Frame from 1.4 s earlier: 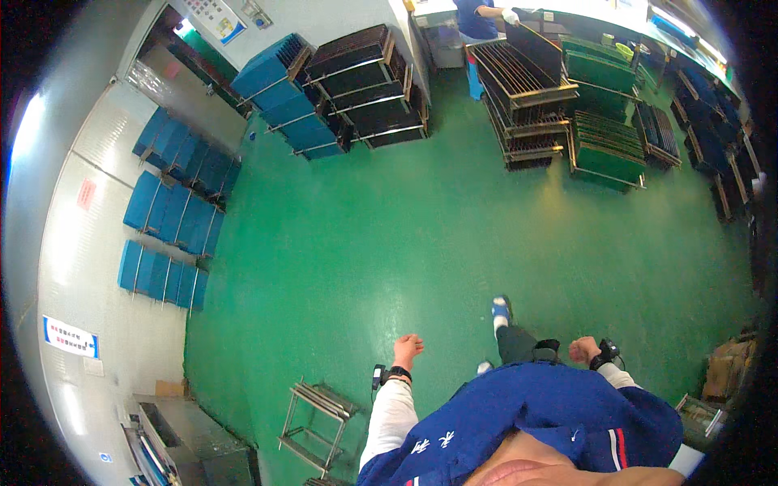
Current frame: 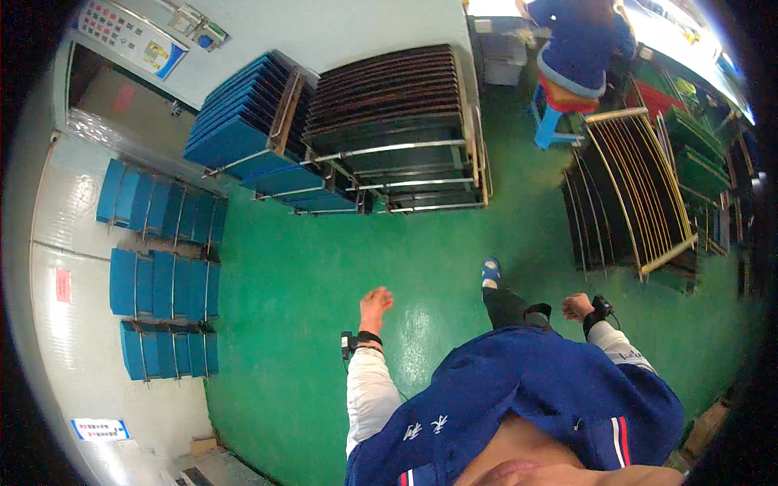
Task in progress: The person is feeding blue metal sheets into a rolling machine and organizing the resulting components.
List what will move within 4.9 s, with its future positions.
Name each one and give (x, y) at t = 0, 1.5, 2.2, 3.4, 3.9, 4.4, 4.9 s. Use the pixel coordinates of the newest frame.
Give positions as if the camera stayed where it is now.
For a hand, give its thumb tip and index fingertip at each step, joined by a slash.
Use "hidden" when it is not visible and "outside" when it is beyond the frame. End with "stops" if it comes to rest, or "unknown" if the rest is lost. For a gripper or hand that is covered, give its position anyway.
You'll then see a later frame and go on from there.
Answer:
metal rack of black sheets: (387, 107) (391, 105) (541, 217) outside outside outside outside
left hand: (384, 292)/(385, 291) (347, 75)/(352, 82) (564, 155)/(561, 158) unknown
right hand: (565, 301)/(566, 303) (458, 92)/(461, 106) (583, 318)/(568, 322) outside outside outside unknown

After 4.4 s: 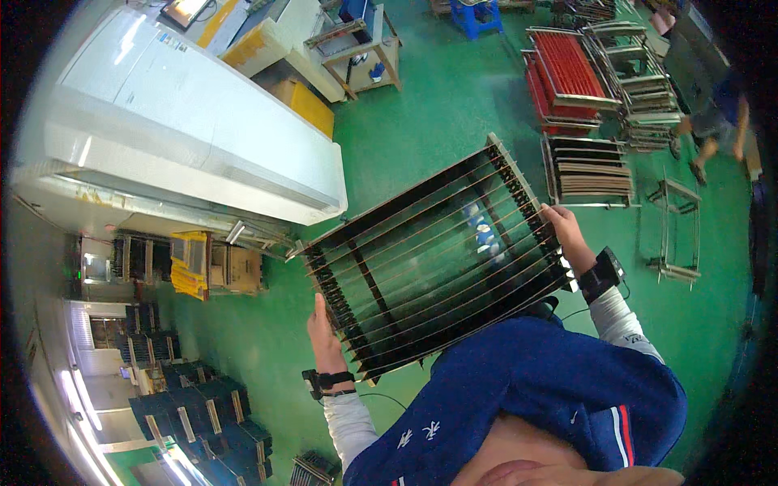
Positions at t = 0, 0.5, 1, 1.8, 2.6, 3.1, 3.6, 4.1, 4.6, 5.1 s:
metal rack of black sheets: (432, 258) (412, 149) (425, 124) (382, 99) stops
blue metal sheet: hidden hidden hidden hidden hidden hidden hidden (351, 1) (348, 17) outside
left hand: (316, 297)/(328, 298) (314, 148)/(320, 161) (354, 100)/(359, 117) (355, 102)/(350, 112) (379, 104)/(378, 118) (392, 73)/(395, 82) (362, 20)/(365, 24) (400, 39)/(405, 42) (435, 19)/(439, 21) (420, 30)/(424, 32)
right hand: (545, 204)/(541, 214) (495, 93)/(495, 104) (480, 88)/(479, 97) (428, 94)/(433, 100) (494, 109)/(494, 114) (475, 36)/(477, 41) outside (345, 1)/(344, 2) (347, 9)/(346, 10) outside

